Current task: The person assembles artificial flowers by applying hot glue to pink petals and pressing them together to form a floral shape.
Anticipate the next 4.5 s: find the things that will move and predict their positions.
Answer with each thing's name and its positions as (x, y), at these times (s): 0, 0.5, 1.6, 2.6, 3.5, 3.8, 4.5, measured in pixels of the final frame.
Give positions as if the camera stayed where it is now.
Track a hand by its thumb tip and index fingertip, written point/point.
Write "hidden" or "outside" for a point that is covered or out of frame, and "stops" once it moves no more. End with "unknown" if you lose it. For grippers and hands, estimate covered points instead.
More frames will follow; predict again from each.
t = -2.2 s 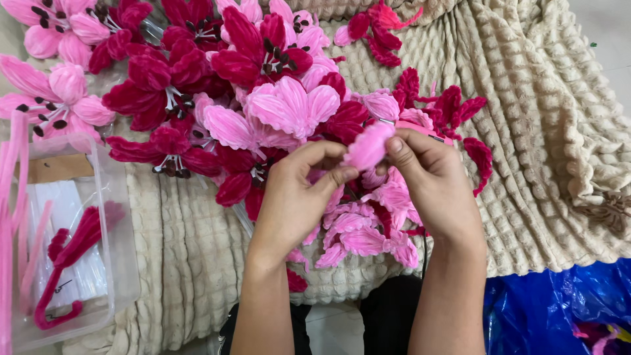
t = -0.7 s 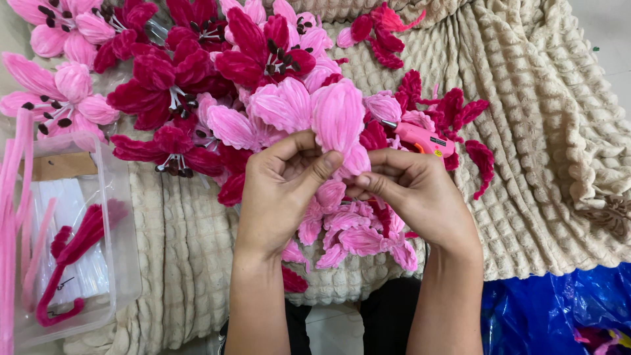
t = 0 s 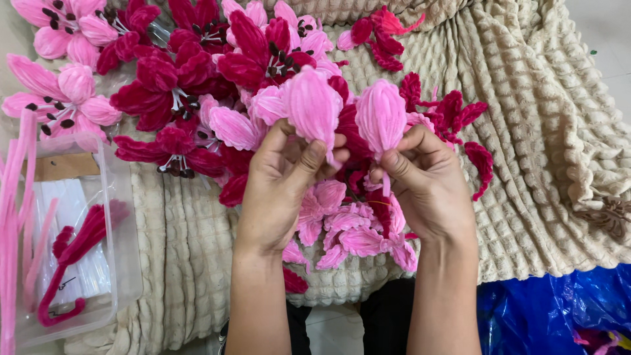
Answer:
light pink pipe-cleaner petal: (314, 106) (326, 114) (338, 110) (345, 143) (349, 129) (307, 104) (307, 101)
light pink pipe-cleaner petal: (381, 117) (360, 123) (386, 113) (379, 179) stops
pink hot glue gun: (446, 145) (446, 145) (446, 145) (423, 139) (477, 106) (476, 135) (439, 147)
left hand: (323, 146)/(322, 128) (336, 155)/(328, 134) (342, 153)/(332, 138) (351, 169)/(341, 177) (351, 164)/(341, 146) (309, 146)/(301, 133) (298, 147)/(295, 130)
right hand: (385, 156)/(398, 153) (364, 164)/(366, 144) (354, 159)/(368, 143) (428, 157)/(425, 156) (468, 129)/(461, 140) (470, 162)/(449, 160) (424, 168)/(412, 142)

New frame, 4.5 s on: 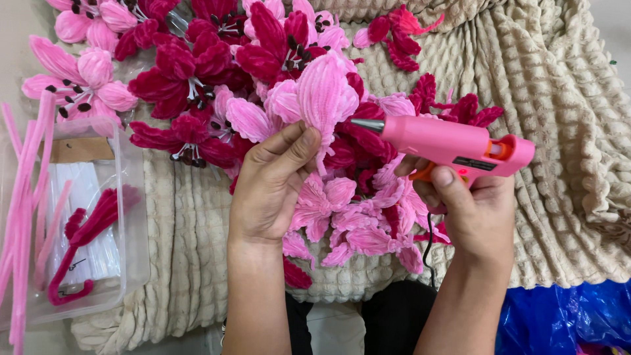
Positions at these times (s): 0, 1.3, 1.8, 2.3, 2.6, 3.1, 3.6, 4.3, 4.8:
pink hot glue gun: (456, 148) (433, 156) (413, 161) (408, 164) (407, 164) (403, 166) (438, 144) (446, 141) (450, 159)
right hand: (438, 169)/(427, 142) (427, 172)/(422, 152) (415, 179)/(412, 163) (414, 179)/(414, 165) (414, 176)/(414, 163) (412, 179)/(414, 166) (440, 175)/(442, 171) (452, 158)/(451, 166) (426, 182)/(401, 175)

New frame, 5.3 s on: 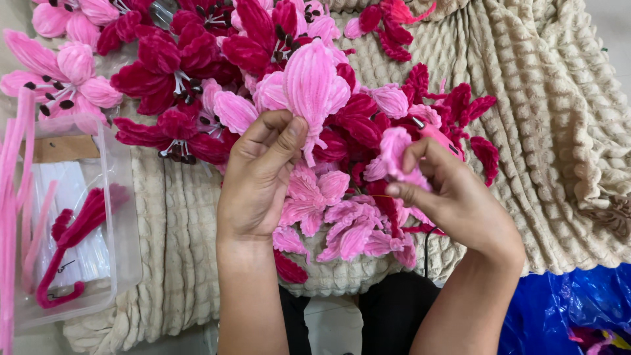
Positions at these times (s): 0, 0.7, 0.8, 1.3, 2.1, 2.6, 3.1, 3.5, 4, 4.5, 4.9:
light pink pipe-cleaner petal: (311, 84) (313, 87) (313, 86) (316, 88) (329, 92) stops
light pink pipe-cleaner petal: (396, 154) (395, 92) (396, 91) (380, 108) (376, 111) (375, 112) stops
left hand: (298, 129)/(293, 118) (308, 131)/(300, 118) (310, 130)/(300, 118) (318, 132)/(308, 117) (326, 135)/(319, 121) (326, 136)/(317, 122) (331, 136)/(321, 125) (331, 138)/(320, 127) stops
right hand: (391, 192)/(400, 181) (396, 130)/(399, 105) (394, 132)/(396, 108) (358, 144)/(373, 131) (353, 146)/(369, 134) (351, 146)/(367, 134) (350, 146)/(367, 138) (350, 147)/(367, 138) (349, 147)/(365, 137) stops

